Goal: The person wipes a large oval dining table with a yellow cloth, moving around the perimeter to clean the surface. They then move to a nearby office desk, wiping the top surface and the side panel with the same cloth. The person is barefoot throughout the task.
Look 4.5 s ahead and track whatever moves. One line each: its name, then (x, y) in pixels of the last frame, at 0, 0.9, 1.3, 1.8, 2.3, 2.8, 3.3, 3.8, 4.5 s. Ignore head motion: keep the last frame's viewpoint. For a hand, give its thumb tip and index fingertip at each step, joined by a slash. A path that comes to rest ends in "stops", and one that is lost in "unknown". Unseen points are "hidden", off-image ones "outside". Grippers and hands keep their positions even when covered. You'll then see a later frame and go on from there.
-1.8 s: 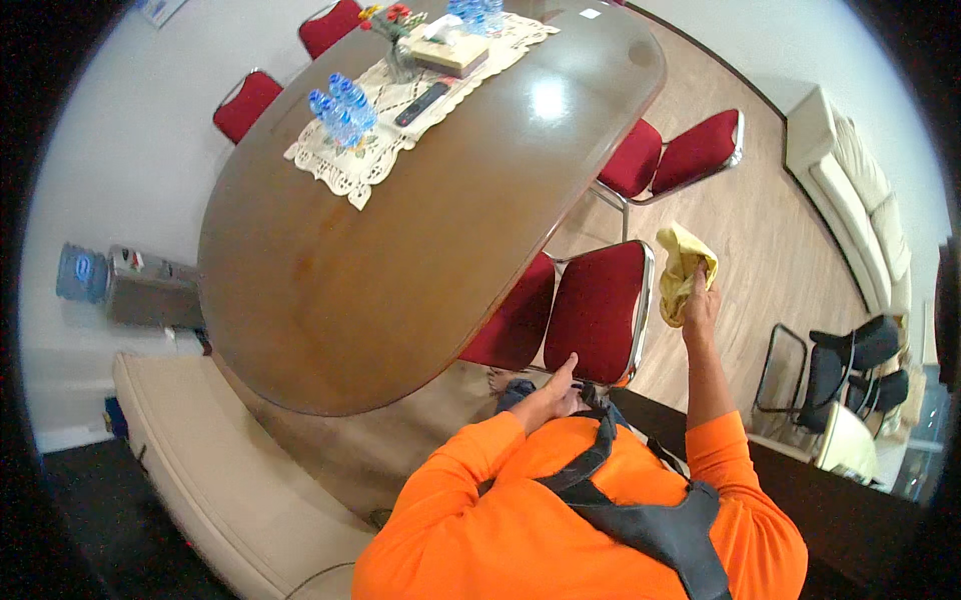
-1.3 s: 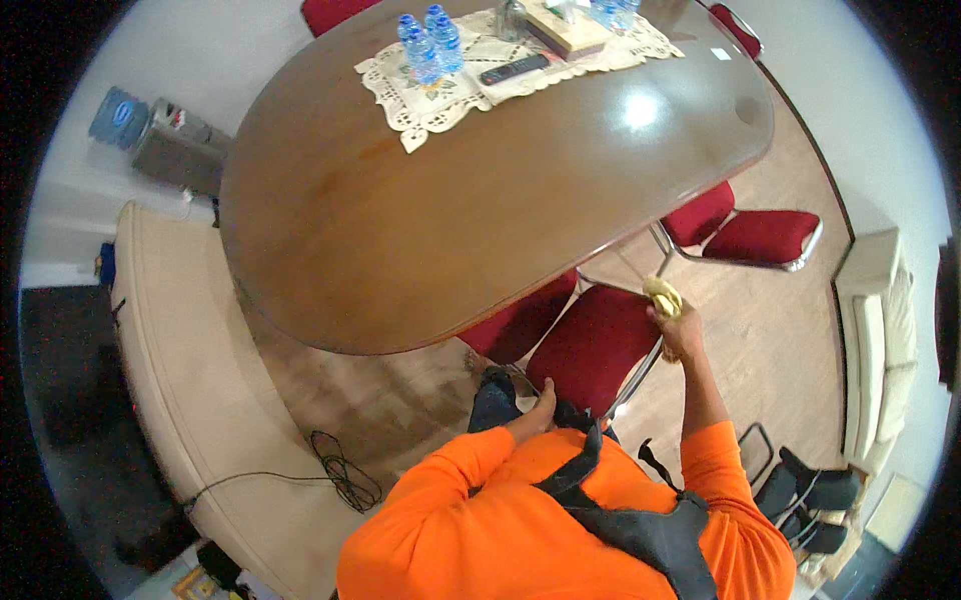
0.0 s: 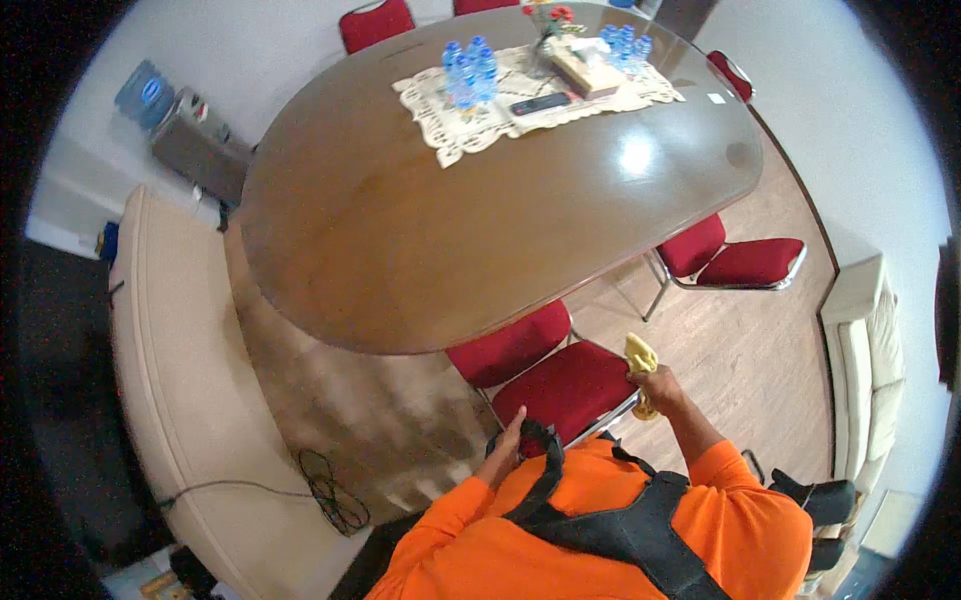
yellow cloth: (641, 363) (684, 280) (676, 268) (719, 256) (776, 290) (774, 293) (776, 286) (773, 295) (767, 304)
red padded chair with chrome frame: (548, 375) (616, 307) (618, 293) (600, 297) (589, 294) (569, 306) (586, 319) (594, 315) (587, 332)
left hand: (518, 406)/(535, 426) (575, 335)/(573, 347) (553, 305)/(550, 311) (532, 321)/(537, 323) (549, 301)/(551, 303) (538, 307)/(532, 322) (549, 322)/(533, 343) (564, 322)/(540, 341) (564, 361)/(546, 388)
right hand: (629, 377)/(631, 375) (680, 291)/(677, 286) (670, 275)/(668, 271) (722, 251)/(725, 249) (773, 267)/(768, 279) (765, 284)/(762, 286) (769, 287)/(765, 279) (765, 300)/(761, 291) (761, 307)/(753, 299)

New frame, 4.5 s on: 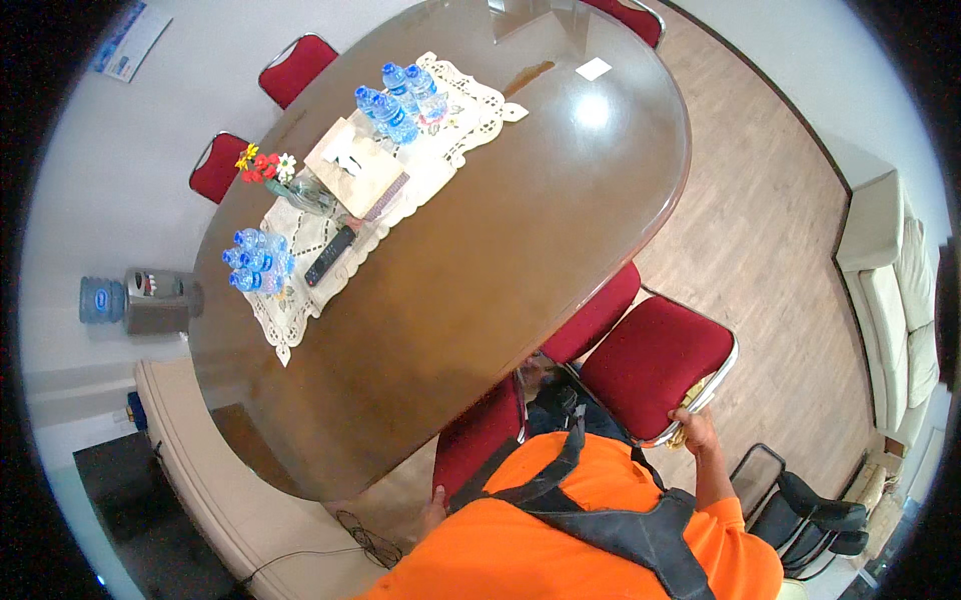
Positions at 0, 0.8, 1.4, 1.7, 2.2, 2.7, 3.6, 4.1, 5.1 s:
yellow cloth: (691, 400) (678, 407) (700, 409) (714, 269) (389, 354) (398, 337) (557, 153) (418, 373) (467, 327)
red padded chair with chrome frame: (638, 354) (629, 359) (620, 362) (643, 350) stops
left hand: (441, 487)/(439, 501) (446, 485)/(440, 491) (449, 479)/(438, 486) (446, 482)/(438, 490) (445, 484)/(436, 494) (441, 496)/(434, 500) (433, 503)/(430, 504) (423, 498)/(430, 496) (437, 517)/(433, 519)
right hand: (672, 415)/(676, 387) (660, 417)/(664, 395) (710, 371)/(694, 378) (700, 270)/(697, 263) (432, 384)/(391, 347) (429, 353)/(398, 336) (556, 184)/(559, 147) (441, 395)/(417, 375) (505, 346)/(473, 327)

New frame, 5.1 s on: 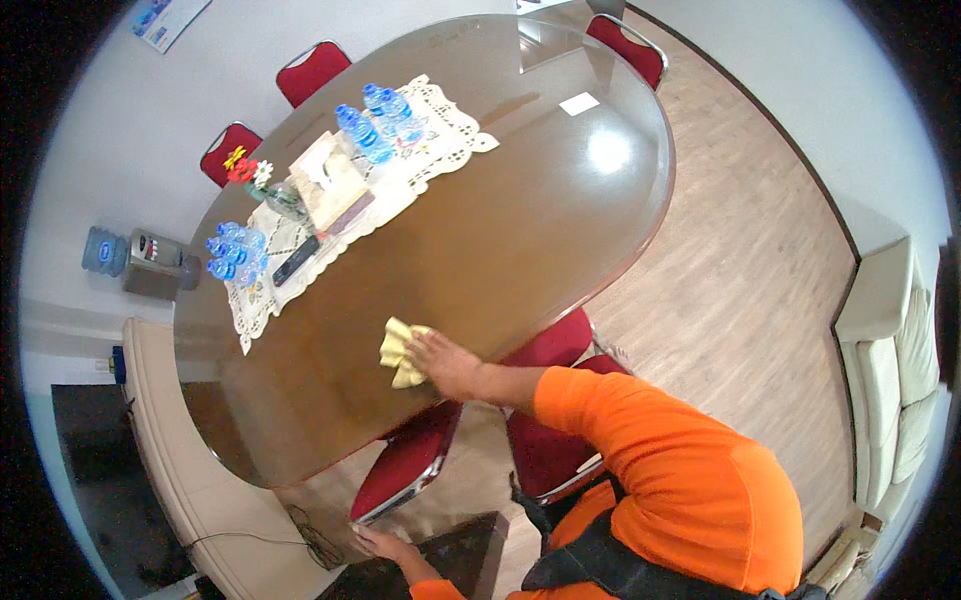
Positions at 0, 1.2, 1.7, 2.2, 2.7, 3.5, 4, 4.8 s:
yellow cloth: (402, 352) (556, 258) (603, 79) (581, 53) (585, 258) (538, 160) (491, 81) (533, 25)
left hand: (354, 527)/(354, 529) (590, 510)/(573, 509) (672, 407)/(651, 408) (695, 414)/(682, 429) (713, 381)/(698, 394) (732, 321)/(725, 345) (734, 315)/(730, 324) (733, 343)/(726, 355)
right hand: (437, 377)/(409, 353) (597, 271)/(566, 258) (617, 103)/(608, 82) (587, 79)/(578, 60) (603, 229)/(586, 235) (549, 138)/(537, 149) (524, 79)/(506, 80) (542, 34)/(539, 26)

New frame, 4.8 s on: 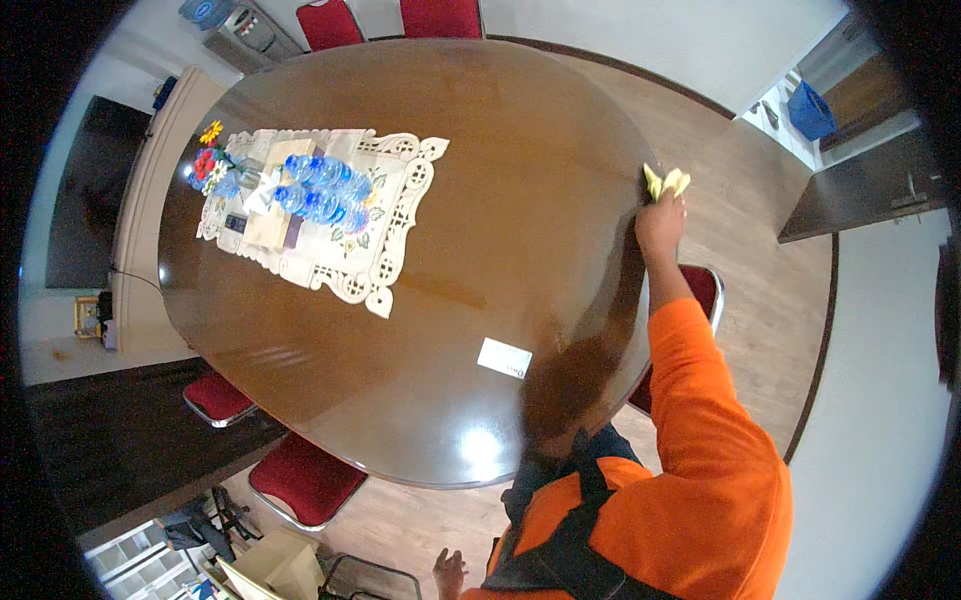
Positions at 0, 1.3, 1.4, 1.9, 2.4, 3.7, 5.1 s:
yellow cloth: (665, 183) (650, 220) (638, 198) (404, 369) (522, 209) (416, 476) outside
left hand: (445, 549)/(444, 544) (469, 570)/(461, 568) (478, 579)/(472, 578) (515, 556)/(501, 555) (524, 574)/(516, 575) outside outside
right hand: (658, 203)/(671, 190) (631, 233)/(653, 216) (610, 212)/(629, 192) (439, 386)/(415, 381) (548, 235)/(531, 206) (444, 481)/(427, 468) (507, 550)/(491, 547)

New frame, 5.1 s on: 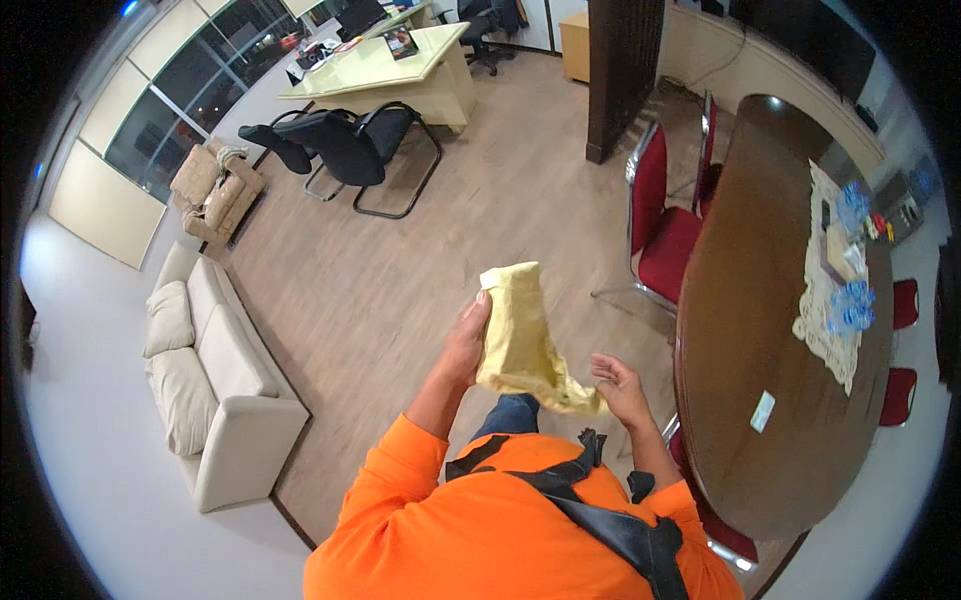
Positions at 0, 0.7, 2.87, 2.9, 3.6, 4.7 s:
yellow cloth: (522, 337) (510, 214) (385, 87) (380, 88) (388, 92) (441, 44)
left hand: (483, 290)/(512, 298) (500, 186)/(514, 198) (390, 87)/(391, 98) (384, 88)/(385, 99) (394, 98)/(393, 103) (449, 45)/(444, 51)
right hand: (595, 374)/(594, 355) (507, 221)/(491, 229) (389, 93)/(382, 80) (384, 93)/(377, 80) (392, 89)/(384, 84) (448, 42)/(443, 38)

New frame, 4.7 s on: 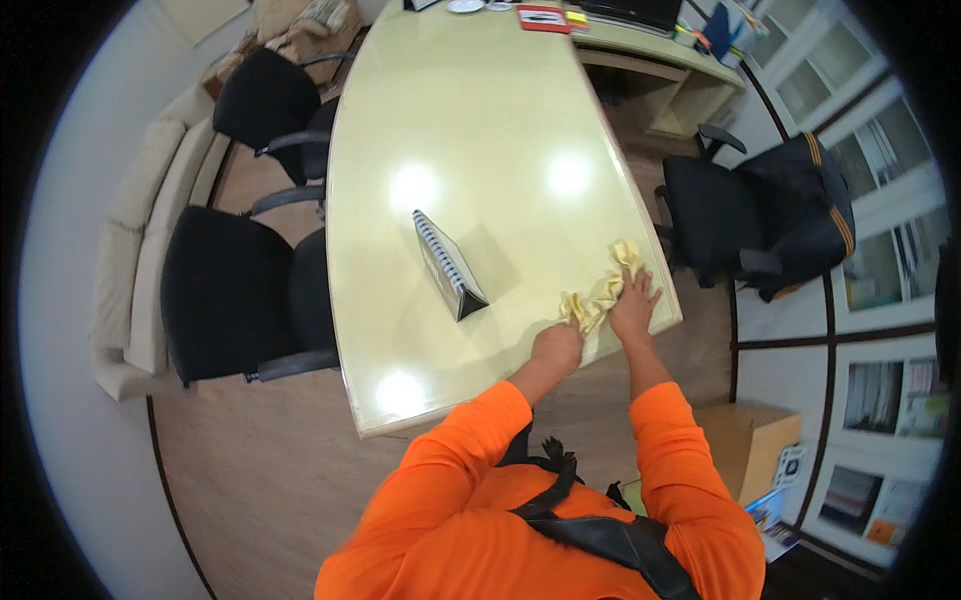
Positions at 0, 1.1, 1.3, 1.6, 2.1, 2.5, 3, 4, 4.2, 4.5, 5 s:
yellow cloth: (601, 292) (466, 288) (479, 332) (449, 200) (581, 150) (604, 336) (556, 161) (536, 62) (539, 52) (555, 55) (549, 61)
dark spiral-bound desk calendar: (449, 267) (443, 298) (423, 332) (418, 309) (422, 278) stops
left hand: (584, 342)/(573, 323) (432, 335)/(425, 338) (422, 378)/(406, 376) (411, 354)/(396, 356) (416, 303)/(389, 306) (434, 317)/(389, 370) (603, 351)/(569, 405) (637, 255)/(616, 268) (639, 235)/(618, 248) (614, 216)/(592, 230) (600, 176)/(585, 192)
right hand: (620, 299)/(633, 270) (501, 303)/(478, 296) (494, 312)/(475, 314) (472, 228)/(455, 214) (598, 171)/(587, 157) (635, 328)/(617, 332) (580, 187)/(569, 181) (552, 64)/(541, 58) (556, 55)/(548, 50) (569, 60)/(558, 49) (560, 71)/(545, 58)

